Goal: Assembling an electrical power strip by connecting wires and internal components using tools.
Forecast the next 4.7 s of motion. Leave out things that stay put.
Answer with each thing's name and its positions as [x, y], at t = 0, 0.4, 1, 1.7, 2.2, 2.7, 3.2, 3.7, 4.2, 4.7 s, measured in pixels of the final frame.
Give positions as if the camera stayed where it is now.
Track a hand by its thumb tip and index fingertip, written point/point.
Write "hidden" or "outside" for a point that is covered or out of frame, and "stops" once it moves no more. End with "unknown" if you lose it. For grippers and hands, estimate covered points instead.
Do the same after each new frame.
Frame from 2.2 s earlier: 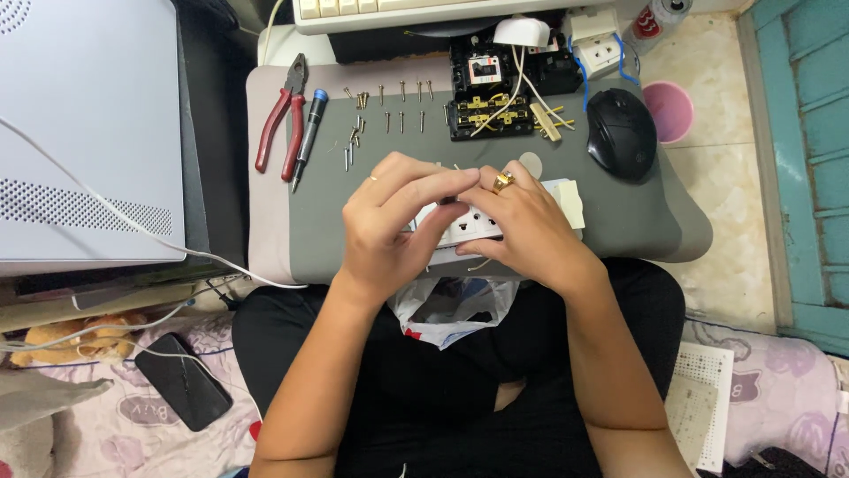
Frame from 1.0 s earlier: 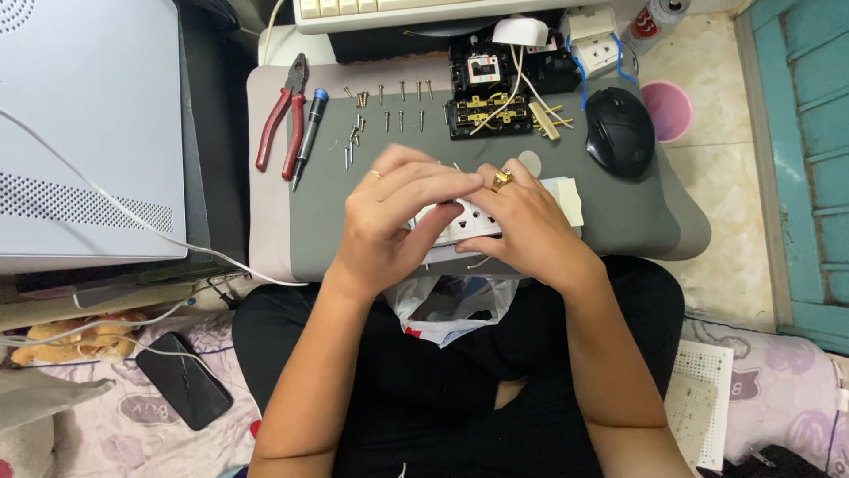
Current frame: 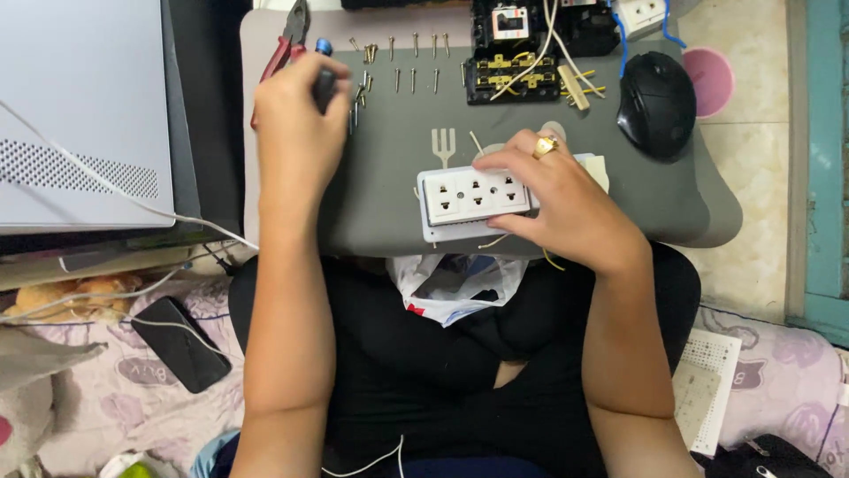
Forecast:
black-handled screwdriver: [324, 88] [359, 84] [370, 85] [475, 193] [447, 153] [498, 120] [515, 135] [534, 152] [533, 157] [531, 162]
left hand: [340, 85]/[345, 76] [361, 93]/[367, 74] [379, 93]/[383, 80] [486, 182]/[485, 189] [492, 150]/[455, 150] [523, 106]/[515, 97] [572, 141]/[592, 93] [556, 156]/[556, 130] [541, 153]/[565, 139] [558, 164]/[569, 148]
right hand: [492, 225]/[479, 170] [491, 224]/[478, 168] [491, 223]/[479, 169] [488, 228]/[484, 175] [488, 227]/[482, 171] [488, 229]/[492, 175] [487, 222]/[495, 161] [480, 218]/[485, 173] [493, 200]/[487, 177] [506, 195]/[495, 175]

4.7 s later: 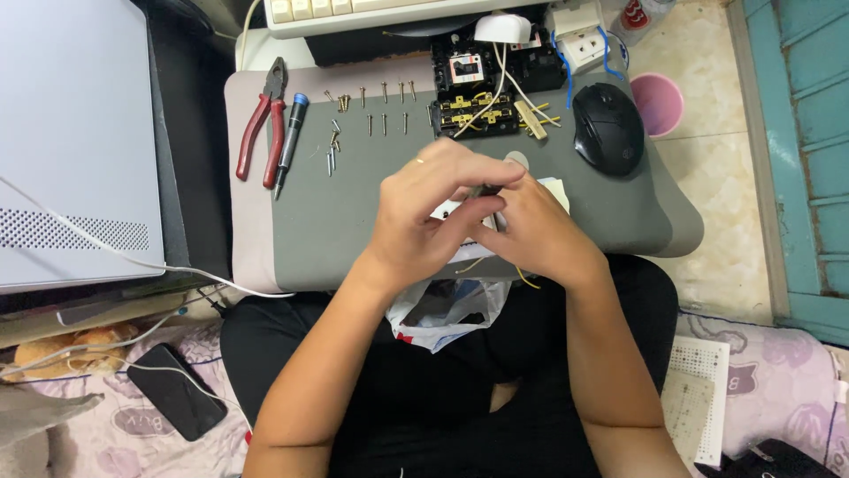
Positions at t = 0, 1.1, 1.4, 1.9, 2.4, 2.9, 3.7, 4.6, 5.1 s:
white power strip board with sockets and green switch: [486, 220] [487, 221] [487, 220] [485, 220] [482, 220] [480, 223] [481, 222] [515, 161] [343, 311]
black-handled screwdriver: [480, 193] [450, 173] hidden hidden hidden hidden [330, 178] [395, 238] [266, 421]
left hand: [504, 193]/[511, 178] [469, 172]/[466, 180] [465, 142]/[479, 180] [485, 139]/[485, 182] [490, 143]/[492, 183] [482, 139]/[489, 180] [385, 167]/[375, 161] [456, 240]/[421, 182] [288, 427]/[311, 369]
right hand: [475, 221]/[464, 203] [459, 246]/[460, 192] [460, 247]/[468, 205] [462, 244]/[475, 213] [461, 249]/[463, 206] [458, 254]/[463, 206] [524, 255]/[516, 174] [512, 216]/[514, 166] [569, 261]/[526, 170]

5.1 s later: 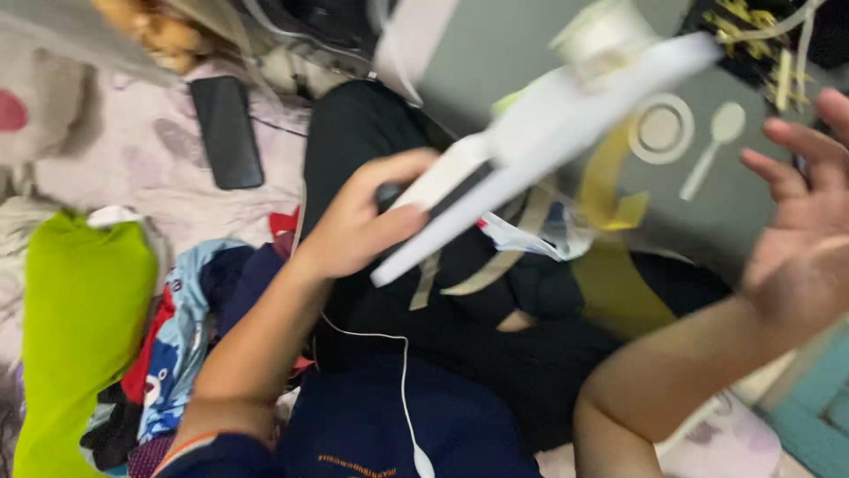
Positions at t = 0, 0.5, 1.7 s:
white power strip board with sockets and green switch: [537, 139] [223, 167] [379, 225]
black-handled screwdriver: [389, 197] [197, 230] hidden
left hand: [421, 214]/[446, 180] [220, 217]/[218, 211] [372, 259]/[375, 241]
right hand: outside/[841, 116] outside [641, 408]/[680, 419]

